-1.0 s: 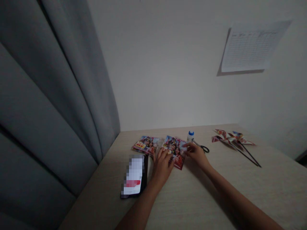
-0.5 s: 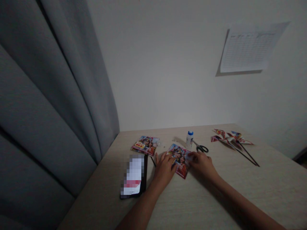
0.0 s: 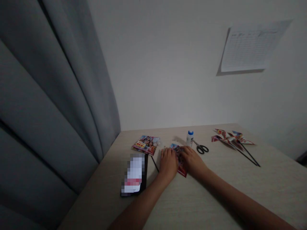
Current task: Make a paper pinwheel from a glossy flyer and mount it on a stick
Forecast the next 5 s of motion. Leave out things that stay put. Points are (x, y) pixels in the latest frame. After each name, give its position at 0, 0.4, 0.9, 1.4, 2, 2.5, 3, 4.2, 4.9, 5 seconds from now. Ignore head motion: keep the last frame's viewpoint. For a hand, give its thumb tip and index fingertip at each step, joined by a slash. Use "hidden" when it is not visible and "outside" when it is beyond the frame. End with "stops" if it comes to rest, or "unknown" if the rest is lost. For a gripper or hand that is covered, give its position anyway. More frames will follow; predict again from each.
left hand: (176, 157)/(175, 151) (177, 160)/(176, 151) (175, 161)/(174, 151) (174, 159)/(169, 151) (175, 160)/(176, 151) (175, 161)/(172, 151) (175, 166)/(175, 155) (171, 160)/(173, 158) (171, 158)/(174, 149) (170, 158)/(174, 151)
right hand: (182, 159)/(177, 153) (181, 162)/(176, 152) (181, 162)/(179, 152) (185, 160)/(181, 151) (180, 162)/(175, 153) (180, 163)/(179, 152) (181, 162)/(178, 152) (186, 167)/(182, 163) (185, 156)/(183, 153) (185, 155)/(184, 153)

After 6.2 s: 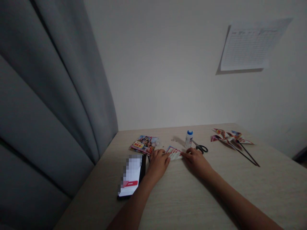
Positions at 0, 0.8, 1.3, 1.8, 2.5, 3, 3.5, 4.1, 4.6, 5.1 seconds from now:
right hand: (185, 157)/(180, 154) (185, 158)/(181, 155) (184, 158)/(180, 155) (184, 158)/(180, 155) (184, 158)/(181, 155) (184, 157)/(181, 155) (183, 157)/(182, 157) (176, 159)/(183, 156) (177, 159)/(179, 153) (184, 158)/(180, 150)

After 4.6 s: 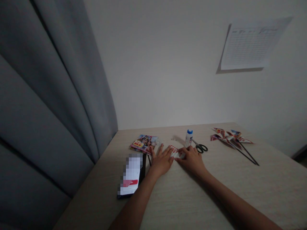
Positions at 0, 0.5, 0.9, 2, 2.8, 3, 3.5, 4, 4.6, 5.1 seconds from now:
right hand: (177, 158)/(179, 152) (184, 157)/(180, 149) (187, 157)/(184, 150) (193, 156)/(186, 152) (189, 156)/(183, 151) (184, 158)/(178, 155) (182, 159)/(175, 151) (183, 159)/(174, 152) (186, 159)/(176, 153) (184, 158)/(178, 153)

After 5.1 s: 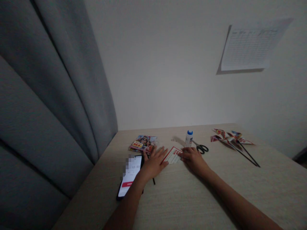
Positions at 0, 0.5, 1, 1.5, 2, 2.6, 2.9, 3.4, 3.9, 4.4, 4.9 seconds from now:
left hand: (167, 162)/(168, 149) (174, 163)/(175, 153) (174, 164)/(175, 153) (174, 164)/(175, 153) (174, 164)/(175, 153) (175, 162)/(176, 154) (173, 161)/(176, 154) (177, 161)/(174, 153) (175, 161)/(172, 150) (174, 162)/(170, 150) (170, 162)/(168, 153)
right hand: (184, 159)/(178, 154) (179, 160)/(178, 155) (185, 159)/(181, 155) (190, 159)/(183, 153) (193, 157)/(186, 153) (184, 158)/(182, 157) (182, 159)/(182, 156) (180, 160)/(182, 156) (181, 160)/(181, 156) (185, 160)/(182, 155) (186, 159)/(183, 154)

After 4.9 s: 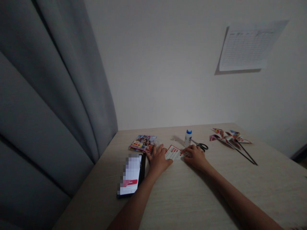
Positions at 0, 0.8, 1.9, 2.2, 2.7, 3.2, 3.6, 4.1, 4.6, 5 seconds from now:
left hand: (170, 161)/(167, 152) (160, 163)/(163, 158) (160, 162)/(163, 159) (171, 160)/(170, 156) (174, 159)/(170, 158) (169, 160)/(168, 157) (164, 161)/(164, 157) (158, 162)/(160, 158) stops
right hand: (185, 158)/(182, 153) (186, 157)/(182, 153) (189, 153)/(182, 153) (181, 157)/(182, 154) (178, 158)/(182, 153) (183, 158)/(183, 154) (186, 157)/(183, 153) (190, 157)/(184, 153) (192, 157)/(185, 154) (187, 156)/(184, 153)

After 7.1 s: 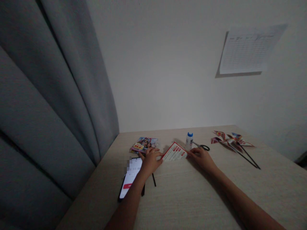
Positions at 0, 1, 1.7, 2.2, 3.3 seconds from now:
square glossy flyer sheet: (174, 152) (176, 161) (176, 160) (178, 163) (176, 163)
left hand: (162, 161)/(164, 156) (165, 168)/(165, 159) (164, 169)/(170, 155) (167, 168)/(170, 166) (170, 169)/(169, 162)
right hand: (189, 152)/(188, 156) (190, 160)/(187, 157) (189, 159)/(186, 157) (189, 159)/(187, 158) (186, 162)/(182, 160)

